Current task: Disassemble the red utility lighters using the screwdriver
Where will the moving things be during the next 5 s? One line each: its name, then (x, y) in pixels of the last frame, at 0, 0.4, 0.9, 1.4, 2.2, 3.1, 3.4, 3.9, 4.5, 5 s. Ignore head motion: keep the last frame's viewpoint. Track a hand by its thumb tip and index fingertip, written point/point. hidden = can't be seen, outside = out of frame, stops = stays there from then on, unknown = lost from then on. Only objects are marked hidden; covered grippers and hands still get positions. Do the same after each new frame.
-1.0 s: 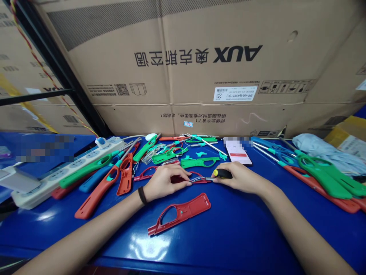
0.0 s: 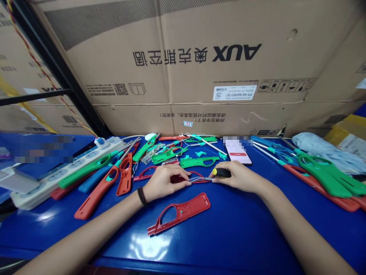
black and yellow screwdriver: (221, 173) (219, 177) (212, 189) (210, 189) (208, 189) (213, 187) (213, 190) stops
left hand: (190, 185)/(191, 182) (191, 184)/(191, 182) (189, 184)/(198, 179) (190, 182)/(195, 182) (188, 181)/(191, 182) (189, 184)/(199, 183) (187, 184)/(198, 182) (189, 181)/(195, 180) (181, 174)/(190, 175) (187, 181)/(189, 182)
right hand: (213, 180)/(210, 178) (220, 179)/(217, 184) (217, 182)/(211, 185) (214, 181)/(210, 184) (212, 181)/(209, 185) (221, 184)/(208, 182) (219, 184)/(201, 184) (217, 188)/(200, 185) stops

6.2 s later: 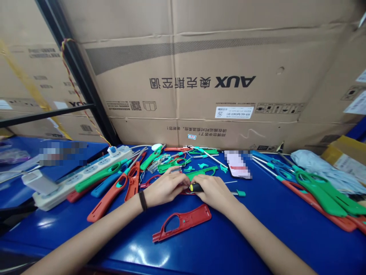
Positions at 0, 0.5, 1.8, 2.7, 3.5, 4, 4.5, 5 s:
small clear fuel cartridge: (176, 173) (152, 166) (172, 171) (180, 184) stops
left hand: (185, 186)/(189, 187) (164, 167)/(163, 168) (177, 173)/(180, 173) (179, 184)/(182, 183) stops

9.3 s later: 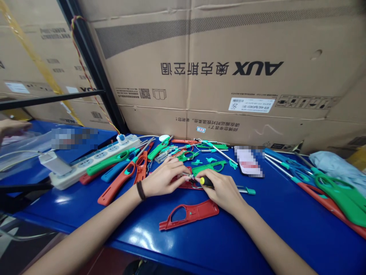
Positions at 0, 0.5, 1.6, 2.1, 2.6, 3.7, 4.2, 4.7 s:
black and yellow screwdriver: (208, 182) (210, 182) (209, 184) (209, 185) (207, 184) (204, 187) (201, 194) (195, 197)
red utility lighter body with metal nozzle: (194, 186) (196, 187) (195, 187) (195, 187) (194, 186) (191, 186) (191, 186) (185, 185)
small clear fuel cartridge: (189, 176) (188, 177) (189, 178) (189, 179) (188, 177) (181, 186) (182, 186) (177, 183)
left hand: (189, 178)/(191, 177) (189, 179)/(190, 179) (191, 180)/(193, 180) (192, 181)/(194, 181) (188, 179)/(191, 179) (185, 188)/(182, 185) (187, 191)/(182, 185) (178, 194)/(181, 181)
right hand: (203, 183)/(197, 179) (204, 183)/(198, 180) (204, 183)/(198, 181) (206, 184)/(197, 181) (201, 183)/(196, 180) (200, 188)/(195, 186) (195, 191)/(187, 185) (194, 196)/(184, 189)

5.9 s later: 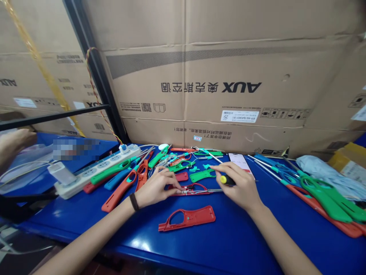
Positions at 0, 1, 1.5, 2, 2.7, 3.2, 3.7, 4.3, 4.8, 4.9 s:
black and yellow screwdriver: (228, 180) (233, 195) (207, 181) (213, 177) (225, 172) (223, 173) (213, 183) stops
red lighter casing half: (180, 177) (165, 174) (183, 172) (202, 162) (190, 186) (192, 187) (193, 188) (191, 186) stops
left hand: (182, 193)/(182, 192) (161, 176)/(161, 174) (188, 174)/(182, 169) (207, 171)/(204, 167) (187, 192)/(183, 190) (194, 197)/(192, 187) (195, 200)/(191, 186) (195, 195)/(194, 182) (194, 191)/(196, 178) (194, 191)/(196, 178)
right hand: (221, 175)/(211, 169) (227, 190)/(218, 185) (195, 181)/(192, 164) (203, 174)/(204, 171) (217, 167)/(214, 164) (216, 169)/(211, 166) (204, 191)/(205, 187) (205, 191)/(204, 188) (205, 188)/(203, 186) (205, 188)/(203, 186)

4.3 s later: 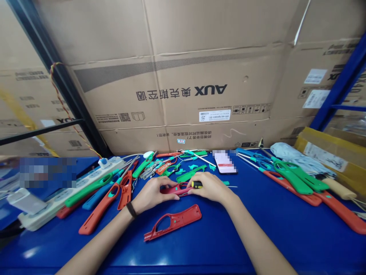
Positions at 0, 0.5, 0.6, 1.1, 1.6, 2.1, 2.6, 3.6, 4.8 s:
black and yellow screwdriver: (197, 184) (197, 183) (197, 183) (198, 184) (197, 185) (198, 185) (196, 187) (193, 191) (195, 188)
left hand: (180, 198)/(179, 185) (180, 194)/(181, 181) (180, 194)/(181, 181) (180, 194)/(181, 182) (180, 196)/(182, 182) (176, 197)/(179, 183) (173, 199)/(178, 187) (164, 199)/(168, 188) (165, 199)/(169, 189)

